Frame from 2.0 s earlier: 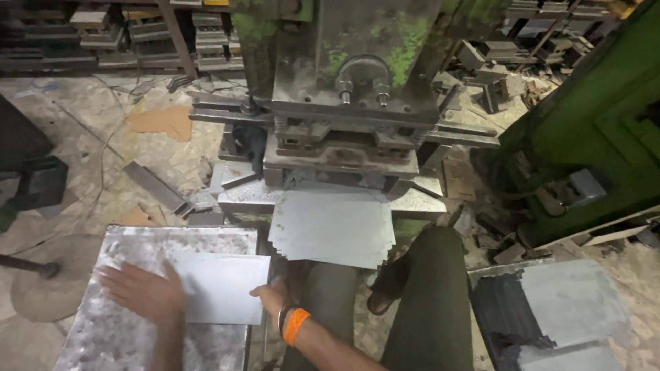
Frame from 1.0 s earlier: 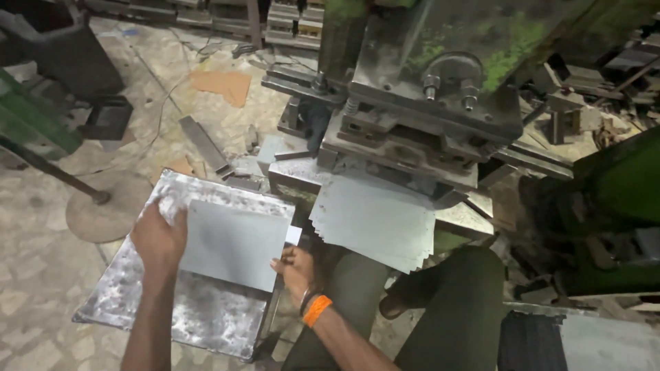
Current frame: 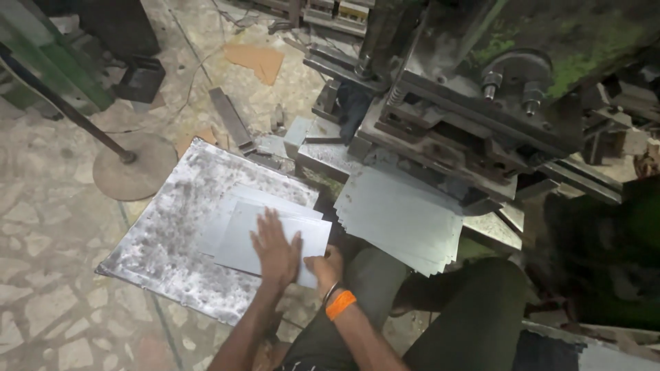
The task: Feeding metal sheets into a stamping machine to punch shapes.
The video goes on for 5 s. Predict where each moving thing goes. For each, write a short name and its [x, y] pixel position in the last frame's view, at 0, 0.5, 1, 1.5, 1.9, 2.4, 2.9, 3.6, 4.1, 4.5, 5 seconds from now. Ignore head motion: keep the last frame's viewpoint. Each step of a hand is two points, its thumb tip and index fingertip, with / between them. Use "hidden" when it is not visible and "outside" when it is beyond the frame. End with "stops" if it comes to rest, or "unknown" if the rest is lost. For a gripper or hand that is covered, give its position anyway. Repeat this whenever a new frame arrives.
grey rectangular metal sheet: [270, 243] [296, 216] [444, 190] [445, 142] [450, 144] [452, 143] [454, 144] [443, 154] [401, 221] hidden hidden
grey rectangular metal sheet: [247, 204] [247, 204] [247, 204] [247, 204] [247, 204] [247, 204] [247, 204] [247, 204] [247, 204] [262, 238] [263, 237]
left hand: [299, 231]/[274, 211] [236, 228]/[245, 217] [393, 181]/[398, 183] [375, 188]/[383, 185] [374, 193]/[383, 189] [374, 197]/[379, 195] [370, 206]/[376, 204] [335, 203]/[338, 199] [226, 172]/[228, 168] [218, 197]/[178, 180] [251, 234]/[241, 229]
right hand: [305, 262]/[318, 249] [376, 239]/[364, 221] [446, 225]/[441, 233] [446, 148]/[435, 146] [454, 144]/[447, 148] [453, 152]/[440, 158] [453, 152]/[442, 158] [445, 169]/[442, 173] [397, 249]/[388, 268] [302, 272]/[316, 262] [290, 261]/[303, 245]

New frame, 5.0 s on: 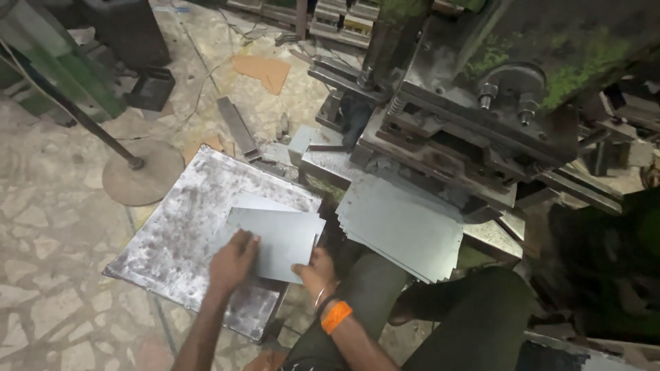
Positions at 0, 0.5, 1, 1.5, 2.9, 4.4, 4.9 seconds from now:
grey rectangular metal sheet: [270, 243] [338, 206] [440, 172] [443, 144] [446, 146] [399, 224] hidden
grey rectangular metal sheet: [258, 203] [258, 203] [258, 203] [258, 203] [258, 203] [258, 203] [280, 229]
left hand: [258, 240]/[249, 236] [281, 227]/[286, 220] [385, 168]/[391, 173] [374, 195]/[382, 195] [353, 198]/[359, 198] [209, 200]/[195, 187] [268, 243]/[249, 236]
right hand: [296, 266]/[308, 251] [389, 253]/[391, 250] [447, 190]/[443, 196] [450, 153]/[442, 155] [447, 153]/[435, 162] [317, 261]/[327, 246] [312, 258]/[318, 254]

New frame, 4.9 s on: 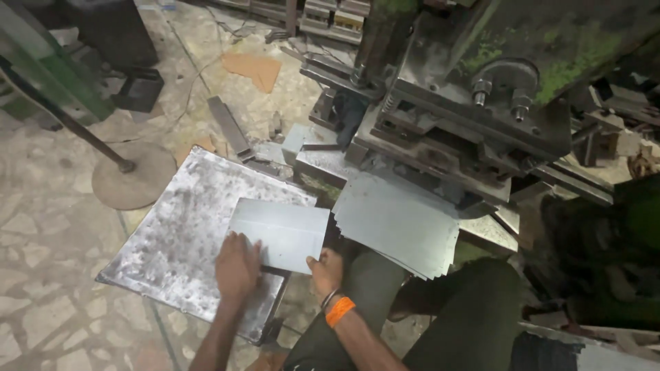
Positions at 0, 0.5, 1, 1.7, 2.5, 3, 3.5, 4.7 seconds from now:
grey rectangular metal sheet: [276, 235] [248, 225] [236, 231] [265, 240] [426, 193] [433, 162] [436, 138] [439, 144]
left hand: [262, 245]/[243, 238] [188, 220]/[188, 212] [237, 212]/[202, 188] [207, 238]/[204, 236] [359, 185]/[360, 179] [362, 190]/[367, 188] [368, 196]/[375, 195] [353, 208]/[359, 207]
right hand: [308, 259]/[314, 255] [288, 260]/[289, 251] [302, 276]/[306, 257] [305, 264]/[302, 252] [412, 225]/[402, 225] [433, 165]/[422, 171] [436, 151]/[428, 152] [432, 153]/[422, 162]

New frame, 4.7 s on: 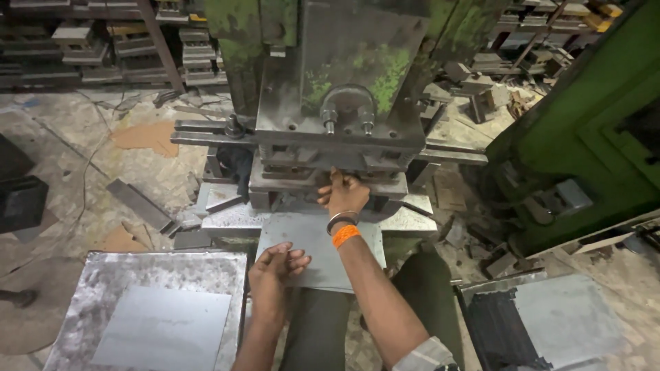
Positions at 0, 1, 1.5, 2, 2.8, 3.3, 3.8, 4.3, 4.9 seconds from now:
grey rectangular metal sheet: [338, 161] [332, 201] [311, 248] hidden hidden hidden hidden hidden hidden
grey rectangular metal sheet: [165, 329] [165, 329] [165, 329] [169, 326] [197, 310] [309, 259] [331, 200] [338, 201] [342, 160]
left hand: [282, 249]/[289, 246] [228, 260]/[236, 253] [184, 275]/[189, 270] [122, 323]/[73, 328] [126, 352]/[129, 342] [251, 296]/[254, 277] [282, 227]/[281, 215] [284, 211]/[289, 206] [308, 235]/[314, 232]
right hand: [336, 171]/[331, 182] [338, 234]/[336, 233] [283, 294]/[282, 305] [250, 335]/[259, 325] [251, 322]/[249, 301] [331, 305]/[340, 310] [353, 215]/[356, 221] [351, 225]/[351, 236] [341, 168]/[330, 169]

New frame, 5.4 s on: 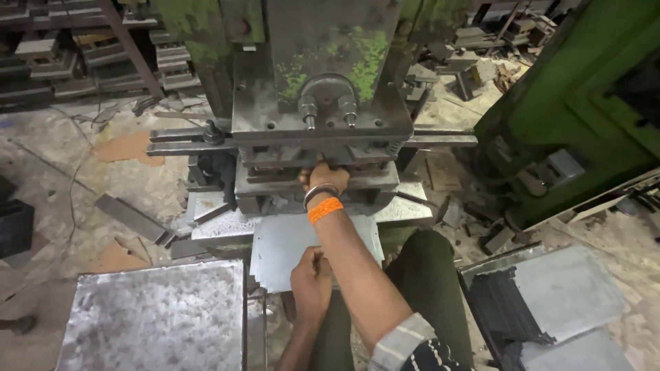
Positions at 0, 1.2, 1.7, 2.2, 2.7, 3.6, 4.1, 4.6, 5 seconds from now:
grey rectangular metal sheet: [323, 155] [322, 161] [320, 161] [319, 164] [309, 167] hidden hidden hidden hidden
stack of notched metal sheets: [311, 249] [311, 249] [311, 249] [311, 249] [311, 249] [305, 263] [313, 261] [360, 198] [352, 208]
left hand: [324, 265]/[325, 252] [320, 263]/[327, 256] [319, 262]/[326, 255] [318, 264]/[326, 257] [256, 264]/[259, 257] [259, 263]/[243, 258] [260, 261]/[253, 252] [298, 211]/[293, 211] [304, 209]/[293, 200]
right hand: [323, 160]/[321, 165] [322, 168]/[317, 177] [320, 167]/[313, 179] [319, 169]/[318, 180] [314, 174]/[315, 175] [369, 249]/[366, 247] [370, 259]/[376, 256] [412, 206]/[422, 184] [406, 211]/[417, 199]

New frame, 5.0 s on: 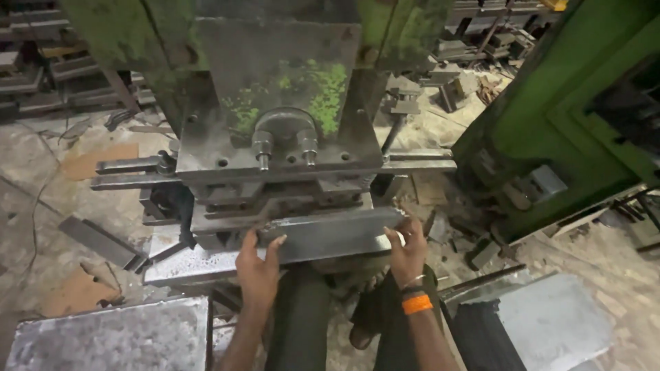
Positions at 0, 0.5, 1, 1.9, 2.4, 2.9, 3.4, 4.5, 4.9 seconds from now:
stack of notched metal sheets: [332, 235] [329, 234] [331, 231] [352, 264] outside [529, 332] [497, 327] [517, 326] [519, 341]
left hand: [280, 241]/[269, 232] [283, 242]/[254, 226] [284, 240]/[266, 230] [295, 277]/[288, 276] outside outside/[459, 356] [480, 369]/outside [464, 340]/[474, 301] [474, 368]/[478, 316]
right hand: [388, 233]/[398, 220] [376, 230]/[393, 203] [378, 225]/[385, 224] [403, 265]/[411, 260] outside/[531, 362] [562, 326]/[590, 318] [539, 327]/[560, 312] [588, 325]/[580, 317] [587, 347]/[580, 336]

